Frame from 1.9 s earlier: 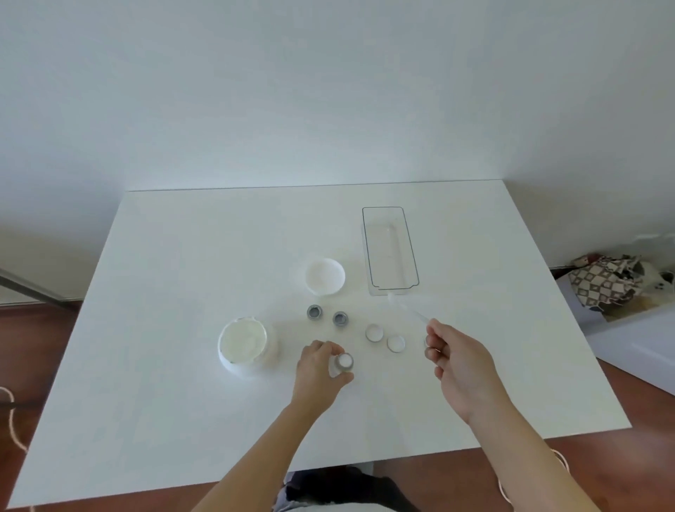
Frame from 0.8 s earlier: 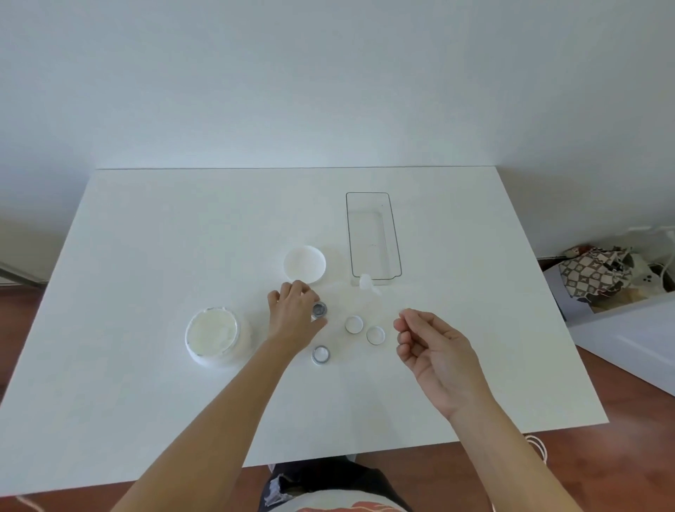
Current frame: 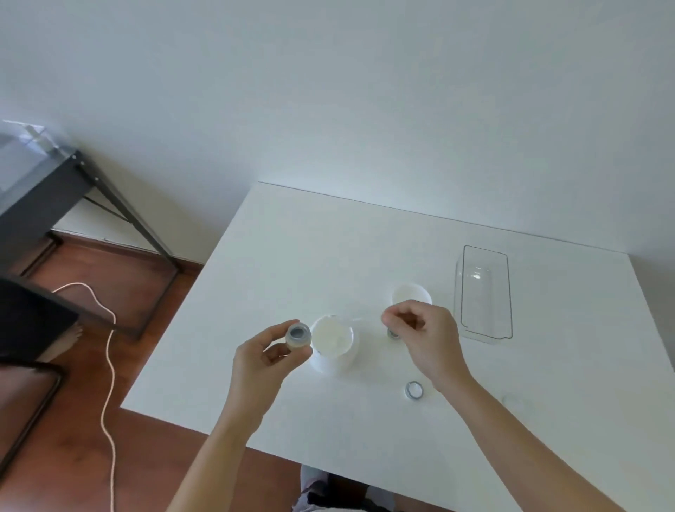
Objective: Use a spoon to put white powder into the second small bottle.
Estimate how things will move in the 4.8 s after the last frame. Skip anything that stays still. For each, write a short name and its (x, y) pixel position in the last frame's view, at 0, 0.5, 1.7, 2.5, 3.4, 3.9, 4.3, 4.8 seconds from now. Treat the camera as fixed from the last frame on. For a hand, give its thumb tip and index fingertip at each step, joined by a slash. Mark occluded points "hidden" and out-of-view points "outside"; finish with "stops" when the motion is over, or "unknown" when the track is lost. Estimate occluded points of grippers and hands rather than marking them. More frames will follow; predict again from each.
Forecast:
small translucent plastic spoon: (369, 321) hidden (344, 306) (348, 305) (348, 330) (350, 303) (341, 308) (336, 315)
small glass bottle: (298, 336) (285, 335) (324, 320) (310, 317) (295, 324) (319, 322) (320, 318) (318, 314)
left hand: (308, 349)/(301, 325) (295, 354)/(283, 332) (332, 338)/(321, 319) (320, 333)/(307, 314) (303, 339)/(294, 318) (326, 337)/(319, 317) (328, 331)/(322, 310) (326, 330)/(320, 308)
right hand: (385, 316)/(384, 320) (343, 318)/(339, 323) (361, 295)/(360, 304) (375, 301)/(371, 307) (364, 316)/(366, 326) (374, 292)/(373, 304) (362, 300)/(358, 303) (379, 309)/(361, 314)

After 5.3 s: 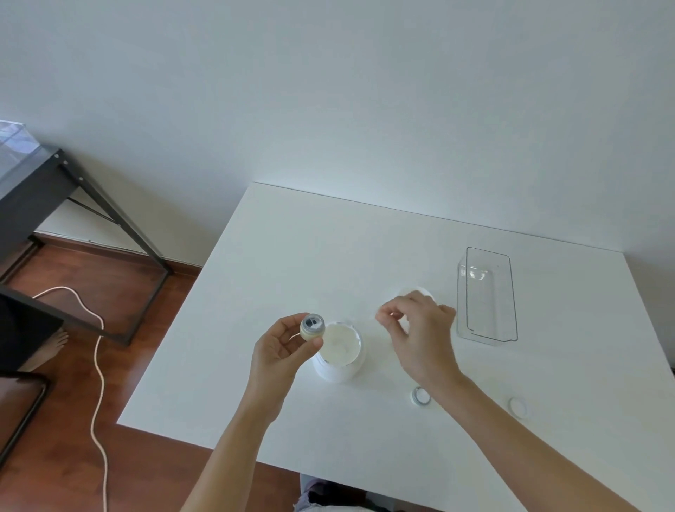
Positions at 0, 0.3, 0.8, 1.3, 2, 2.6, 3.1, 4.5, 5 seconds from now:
small translucent plastic spoon: (361, 321) (359, 330) (356, 343) (361, 313) (346, 329) (358, 324) hidden (348, 328) (364, 320)
small glass bottle: (312, 326) (304, 329) (303, 330) (323, 331) (325, 326) (312, 329) (299, 334) (326, 325) (310, 329)
left hand: (320, 341)/(314, 321) (311, 344)/(304, 318) (308, 346)/(303, 322) (326, 349)/(323, 327) (330, 341)/(326, 321) (317, 345)/(314, 323) (306, 350)/(299, 328) (335, 339)/(326, 321) (320, 345)/(310, 323)
right hand: (381, 312)/(378, 319) (364, 325)/(354, 329) (375, 327)/(383, 339) (382, 302)/(386, 318) (392, 318)/(370, 330) (381, 316)/(378, 323) (350, 330)/(346, 338) (392, 316)/(374, 331) (386, 313)/(385, 323)

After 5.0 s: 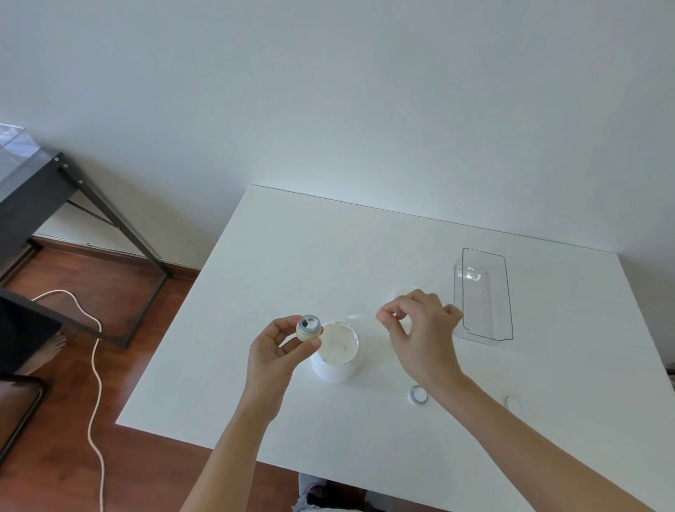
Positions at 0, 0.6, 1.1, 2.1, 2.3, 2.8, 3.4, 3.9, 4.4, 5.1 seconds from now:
small translucent plastic spoon: (361, 318) (361, 325) (361, 330) (344, 321) (346, 322) (350, 332) (346, 338) (365, 307) (342, 313) (361, 308)
small glass bottle: (308, 327) (300, 334) (306, 332) (323, 321) (322, 322) (308, 331) (308, 329) (313, 324) (320, 325) (313, 328)
left hand: (318, 343)/(308, 322) (308, 350)/(297, 328) (315, 348)/(303, 326) (333, 335)/(323, 319) (331, 337)/(322, 319) (318, 346)/(304, 327) (315, 342)/(308, 323) (325, 341)/(321, 318) (333, 339)/(334, 321) (322, 341)/(319, 318)
right hand: (382, 311)/(381, 320) (353, 328)/(349, 338) (380, 319)/(385, 331) (381, 309)/(366, 321) (391, 309)/(374, 321) (361, 323)/(361, 332) (364, 322)/(366, 333) (387, 300)/(388, 310) (369, 302)/(364, 310) (390, 302)/(384, 312)

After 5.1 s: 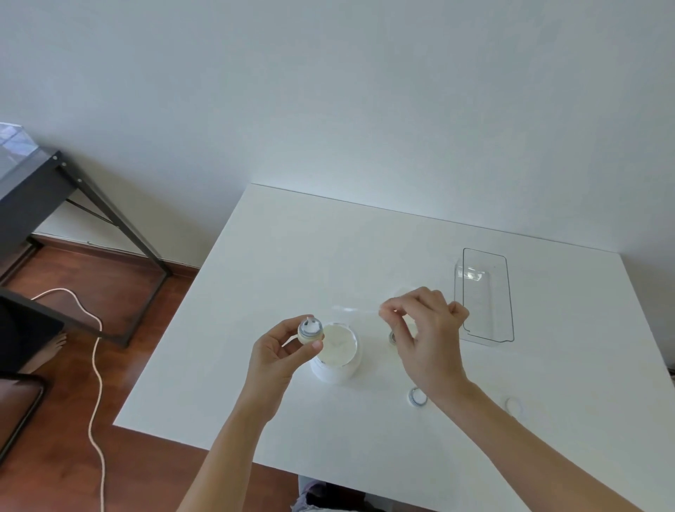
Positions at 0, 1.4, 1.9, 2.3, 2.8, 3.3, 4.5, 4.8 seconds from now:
small translucent plastic spoon: (359, 310) (352, 313) (337, 328) (345, 321) (349, 319) (352, 324) (393, 297) (471, 332)
small glass bottle: (310, 330) (316, 332) (316, 332) (312, 332) (316, 335) (316, 338) (334, 335) (402, 360)
left hand: (320, 344)/(317, 320) (324, 347)/(324, 324) (325, 342)/(328, 324) (322, 345)/(321, 324) (325, 353)/(319, 327) (324, 357)/(320, 329) (345, 352)/(330, 329) (407, 377)/(403, 352)
right hand: (389, 305)/(383, 315) (376, 307)/(376, 315) (384, 313)/(363, 326) (382, 311)/(378, 322) (375, 309)/(377, 326) (376, 304)/(380, 318) (412, 306)/(412, 318) (490, 347)/(484, 353)

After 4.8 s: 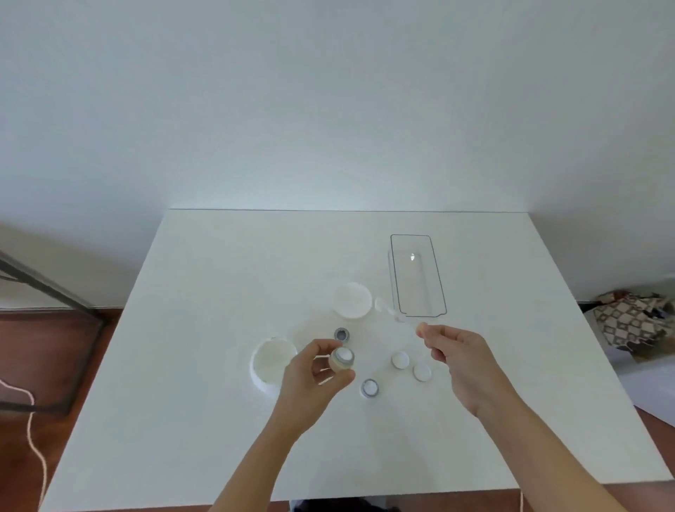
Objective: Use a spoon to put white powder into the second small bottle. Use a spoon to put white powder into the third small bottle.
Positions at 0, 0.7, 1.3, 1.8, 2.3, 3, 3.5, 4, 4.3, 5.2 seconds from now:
small translucent plastic spoon: (399, 317) (421, 341) (423, 337) (418, 328) (372, 315) (316, 341) (284, 356) (290, 328) (278, 334) (284, 326)
small glass bottle: (341, 359) (347, 389) stops
small glass bottle: (342, 336) (342, 336) (342, 336) (344, 336) (313, 346) (228, 364) (226, 368) (249, 363) (260, 355) (245, 353)
left hand: (349, 374)/(341, 350) (351, 404)/(347, 379) (347, 351)/(328, 322) (350, 345)/(342, 331) (323, 358)/(312, 340) (243, 379)/(229, 357) (240, 383)/(227, 362) (263, 379)/(249, 359) (274, 369)/(261, 351) (262, 366)/(245, 347)
right hand: (417, 327)/(413, 334) (440, 349)/(437, 356) (442, 344)/(439, 353) (437, 340)/(435, 344) (395, 317)/(387, 320) (277, 335)/(283, 342) (285, 335)/(295, 343) (306, 311)/(312, 327) (298, 314)/(298, 326) (307, 311)/(308, 320)

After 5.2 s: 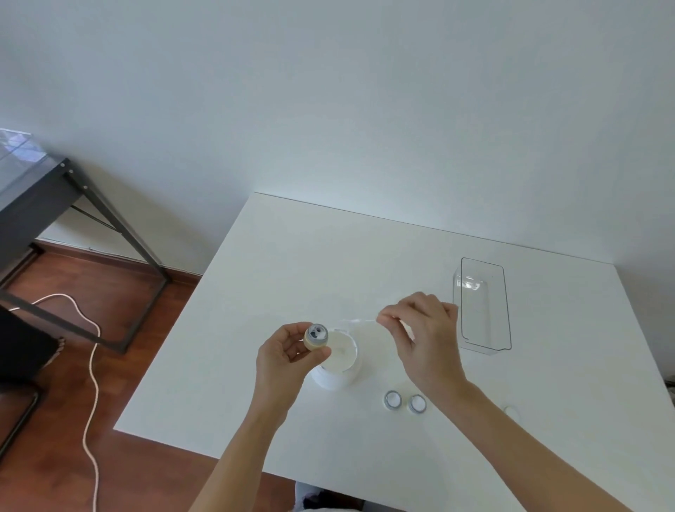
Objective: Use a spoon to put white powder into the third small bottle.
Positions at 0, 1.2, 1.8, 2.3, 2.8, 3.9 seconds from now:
small translucent plastic spoon: (360, 321) (354, 337) (348, 320) (344, 334) (356, 327) (359, 334)
small glass bottle: (315, 337) (302, 343) (326, 338) (324, 332) (314, 335) (303, 337)
left hand: (327, 354)/(315, 331) (313, 359)/(301, 337) (337, 355)/(327, 332) (335, 350)/(325, 329) (325, 352)/(314, 330) (314, 353)/(302, 332)
right hand: (385, 312)/(383, 320) (367, 327)/(373, 338) (368, 305)/(370, 317) (384, 335)/(369, 340) (373, 321)/(375, 330) (377, 328)/(379, 340)

